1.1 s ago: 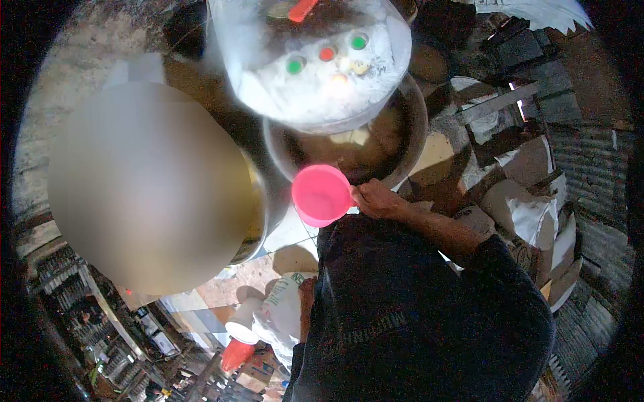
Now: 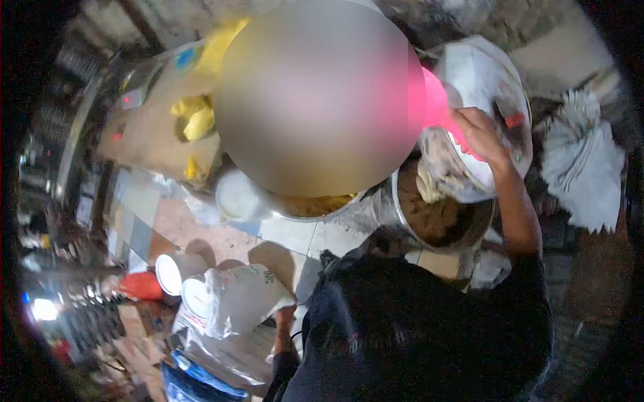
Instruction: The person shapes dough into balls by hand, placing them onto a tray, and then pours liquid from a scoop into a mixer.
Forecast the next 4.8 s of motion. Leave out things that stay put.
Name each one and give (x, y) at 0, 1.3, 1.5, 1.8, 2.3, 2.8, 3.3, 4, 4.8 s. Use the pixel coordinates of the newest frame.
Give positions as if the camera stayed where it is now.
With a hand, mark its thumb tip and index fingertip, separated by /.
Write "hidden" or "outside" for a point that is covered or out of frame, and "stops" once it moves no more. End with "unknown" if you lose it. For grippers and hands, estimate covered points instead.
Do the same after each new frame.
pink plastic scoop: (421, 98) (206, 63) (203, 52) (203, 52) hidden hidden hidden hidden hidden
left hand: (294, 305)/(293, 303) (210, 254)/(211, 256) (187, 255)/(189, 255) (180, 276)/(184, 280) (126, 251)/(129, 254) (117, 247)/(119, 249) (98, 236)/(101, 242) (65, 221)/(65, 225) (76, 141)/(76, 142)
right hand: (450, 104)/(442, 121) (195, 47)/(199, 39) (146, 92)/(150, 89) (101, 171)/(102, 169) (86, 175)/(86, 173) (75, 166)/(76, 165) (69, 179)/(69, 178) (67, 158)/(68, 157) (72, 154)/(72, 153)

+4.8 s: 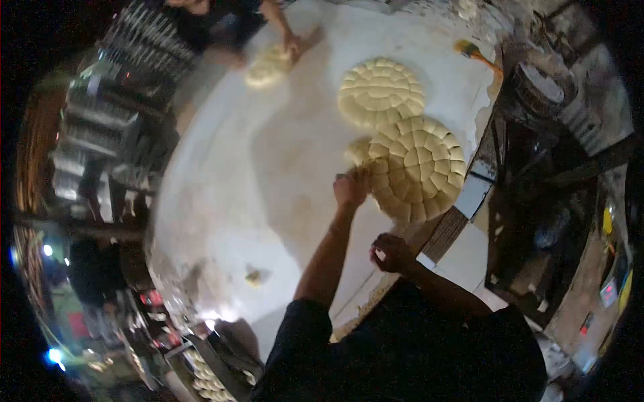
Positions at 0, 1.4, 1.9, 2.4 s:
strip of pale dough pieces: (362, 175) (305, 306) (260, 358) (298, 336)
left hand: (367, 174)/(353, 172) (305, 300)/(304, 299) (245, 364)/(236, 369) (272, 332)/(277, 324)
right hand: (373, 250)/(375, 248) (333, 290)/(322, 296) (269, 355)/(266, 341) (345, 275)/(349, 267)

